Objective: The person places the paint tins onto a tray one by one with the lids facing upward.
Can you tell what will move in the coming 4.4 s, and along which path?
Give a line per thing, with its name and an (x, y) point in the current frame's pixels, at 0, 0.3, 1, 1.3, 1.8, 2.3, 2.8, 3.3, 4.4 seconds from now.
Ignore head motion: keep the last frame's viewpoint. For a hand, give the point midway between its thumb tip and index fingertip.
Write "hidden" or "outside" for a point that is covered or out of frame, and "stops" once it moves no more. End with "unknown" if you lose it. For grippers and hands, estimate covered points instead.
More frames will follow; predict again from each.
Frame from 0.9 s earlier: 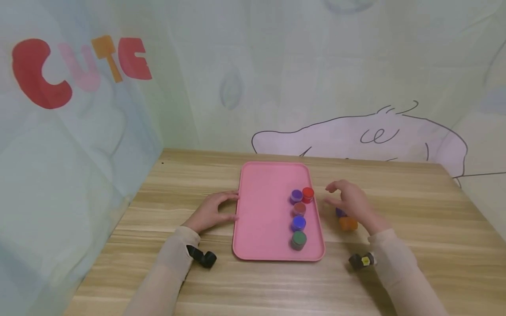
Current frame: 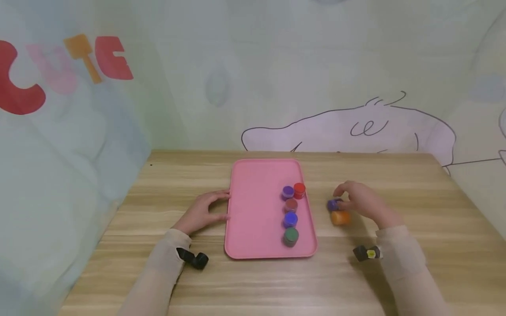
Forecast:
dark blue paint tin: (334, 205) (333, 204) (334, 203) (333, 202) (332, 199) (321, 193) (310, 197) (303, 200) (302, 203)
right hand: (326, 201) (324, 202) (321, 203) (323, 202) (322, 199) (312, 194) (300, 197) (294, 200) (292, 203)

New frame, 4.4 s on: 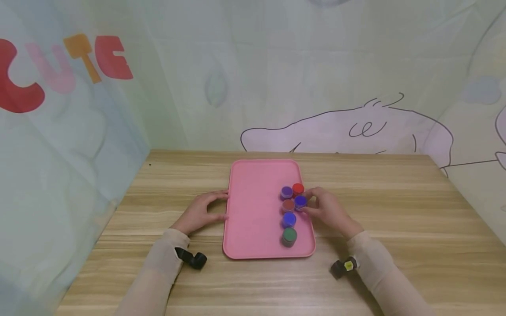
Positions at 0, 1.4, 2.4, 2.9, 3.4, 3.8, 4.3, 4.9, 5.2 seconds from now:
orange paint tin: (337, 217) (337, 217) (335, 217) (336, 217) (333, 214) (329, 212) (323, 211) (316, 212) (312, 212)
right hand: (291, 203) (307, 201) (323, 215) (322, 218) (321, 214) (318, 212) (312, 211) (306, 212) (301, 212)

